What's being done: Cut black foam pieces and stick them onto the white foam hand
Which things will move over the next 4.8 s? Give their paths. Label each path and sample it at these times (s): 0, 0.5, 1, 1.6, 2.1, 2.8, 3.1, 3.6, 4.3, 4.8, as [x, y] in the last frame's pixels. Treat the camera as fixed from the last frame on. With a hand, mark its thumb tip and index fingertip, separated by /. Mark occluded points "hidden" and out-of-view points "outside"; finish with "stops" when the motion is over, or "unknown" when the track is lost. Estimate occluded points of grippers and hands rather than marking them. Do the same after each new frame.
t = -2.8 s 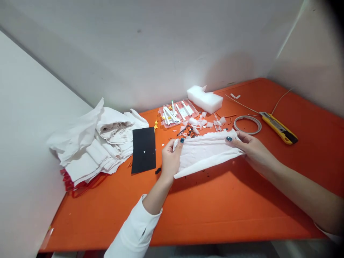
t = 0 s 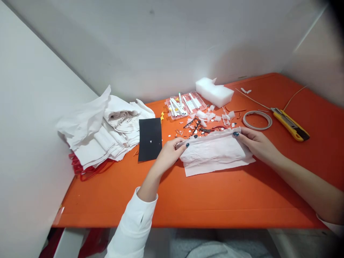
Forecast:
white tissue sheet: [216, 153] [214, 156] [209, 163] [218, 165] [219, 169] [220, 171] [216, 172] [216, 167] [246, 172] [243, 159]
small white tissue strip: hidden hidden hidden hidden hidden hidden hidden hidden [208, 168] [136, 136]
left hand: [188, 145]/[188, 147] [185, 140]/[188, 147] [196, 153]/[197, 154] [210, 164]/[204, 159] [203, 159]/[200, 159] [210, 171]/[200, 179] [216, 174]/[205, 181] [217, 170]/[209, 170] [207, 156]/[203, 172] [139, 133]/[139, 136]
right hand: [233, 134]/[228, 134] [231, 137]/[226, 137] [224, 148]/[223, 142] [222, 155]/[218, 155] [221, 158]/[217, 142] [213, 182]/[204, 155] [216, 174]/[215, 169] [217, 164]/[220, 172] [238, 149]/[246, 167] [231, 140]/[233, 146]

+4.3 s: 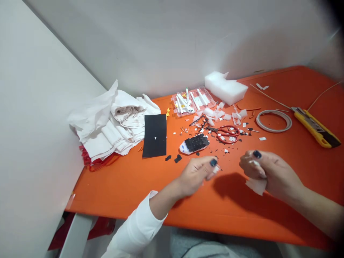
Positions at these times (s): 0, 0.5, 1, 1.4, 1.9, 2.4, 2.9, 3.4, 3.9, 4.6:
white tissue sheet: [257, 179] [253, 164] [229, 159] [222, 157] [223, 157] [214, 153] [218, 152] [214, 157] [216, 162] [219, 171]
small white tissue strip: [214, 171] [141, 131] [138, 145] stops
left hand: [213, 158]/[208, 175] [143, 129]/[144, 132] [164, 135]/[164, 122] [217, 162]/[217, 163] [213, 158]/[213, 163] [198, 147]/[196, 153] [198, 146]/[197, 147] [197, 145]/[195, 149] [206, 156]/[207, 152] [211, 155]/[209, 155]
right hand: [249, 153]/[257, 174] [242, 141]/[243, 149] [236, 145]/[230, 143] [234, 151]/[220, 145] [228, 158]/[223, 145] [232, 150]/[221, 145] [235, 147]/[235, 147] [232, 150]/[233, 151] [229, 154]/[227, 150] [224, 162]/[221, 159]

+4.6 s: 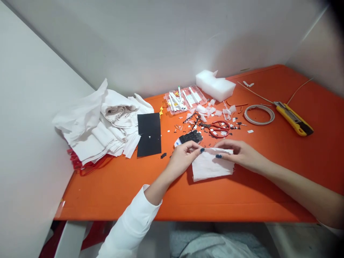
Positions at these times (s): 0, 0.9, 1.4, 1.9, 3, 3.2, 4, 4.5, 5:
white tissue sheet: [212, 163] [223, 148] [220, 145] [217, 144] [222, 170] [222, 171] [221, 167] [225, 165] [228, 163]
white tape roll: [259, 115] [259, 115] [259, 115] [259, 115] [259, 115] [259, 115] [259, 115] [259, 115] [243, 123]
left hand: [204, 149]/[202, 149] [204, 162]/[211, 155] [205, 157]/[206, 159] [207, 153]/[214, 173] [213, 160]/[215, 161] [214, 161]/[214, 162] [212, 157]/[210, 158] [212, 160]/[210, 163] [198, 152]/[196, 158]
right hand: [217, 155]/[214, 152] [229, 136]/[227, 137] [223, 149]/[223, 136] [222, 151]/[222, 153] [218, 154]/[214, 149] [217, 154]/[216, 154] [219, 151]/[216, 152] [221, 147]/[219, 148] unknown

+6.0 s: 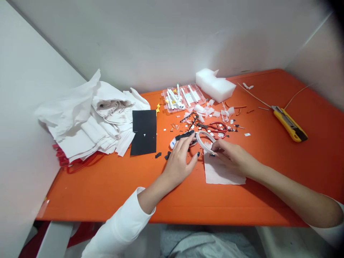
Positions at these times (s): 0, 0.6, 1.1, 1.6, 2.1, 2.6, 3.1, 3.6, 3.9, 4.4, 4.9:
white tissue sheet: [223, 168] [223, 168] [223, 168] [223, 168] [223, 168] [223, 168] [223, 168] [223, 168] [223, 168] [223, 168] [231, 173]
white tape roll: [207, 142] [210, 143] [209, 146] [209, 148] [207, 155] [208, 154] [210, 153] [209, 159] [209, 162] [258, 112] [256, 112]
left hand: [196, 154]/[198, 136] [199, 155]/[204, 150] [204, 156]/[209, 150] [206, 158]/[208, 155] [203, 166]/[212, 164] [202, 164]/[208, 160] [206, 168]/[207, 170] [210, 174]/[205, 179] [211, 179]/[208, 181] [198, 153]/[197, 147] [200, 159]/[207, 149]
right hand: [215, 153]/[214, 154] [213, 153]/[205, 151] [214, 152]/[206, 152] [213, 156]/[205, 158] [212, 163]/[209, 168] [211, 162]/[209, 168] [214, 165]/[210, 168] [214, 167]/[211, 172] [214, 168]/[211, 174] [250, 117]/[242, 112] [219, 146]/[214, 146]

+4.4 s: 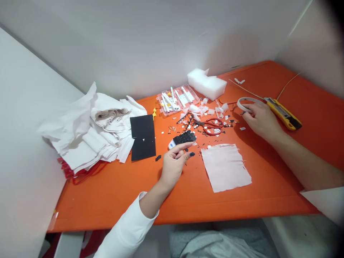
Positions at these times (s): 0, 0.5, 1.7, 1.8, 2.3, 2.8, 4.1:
white tissue sheet: [226, 167] [226, 168] [219, 172] [214, 174] [212, 172] [216, 176] [219, 179]
left hand: [194, 152]/[194, 146] [197, 157]/[204, 147] [203, 159]/[202, 152] [202, 156]/[201, 156] [203, 154]/[199, 154] [206, 157]/[209, 155] [206, 162]/[212, 158]
right hand: [243, 111]/[235, 107] [214, 143]/[210, 143] [212, 154]/[208, 137] [211, 157]/[207, 138] [211, 151]/[209, 150] [211, 154]/[208, 157] [211, 155]/[213, 157]

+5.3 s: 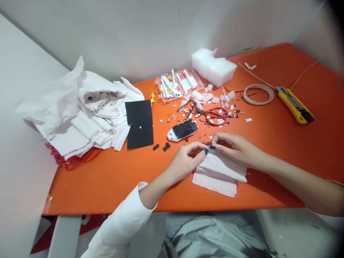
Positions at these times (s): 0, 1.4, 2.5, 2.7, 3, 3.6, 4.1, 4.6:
left hand: [209, 153]/[212, 152] [209, 151]/[207, 151] [211, 152]/[209, 152] [211, 153]/[208, 152] stops
right hand: [212, 146]/[215, 150] [212, 148]/[214, 154] [212, 148]/[215, 153] [213, 148]/[215, 153] [213, 150]/[214, 154] [214, 149]/[214, 154] [211, 149]/[207, 153] [213, 152]/[206, 154]

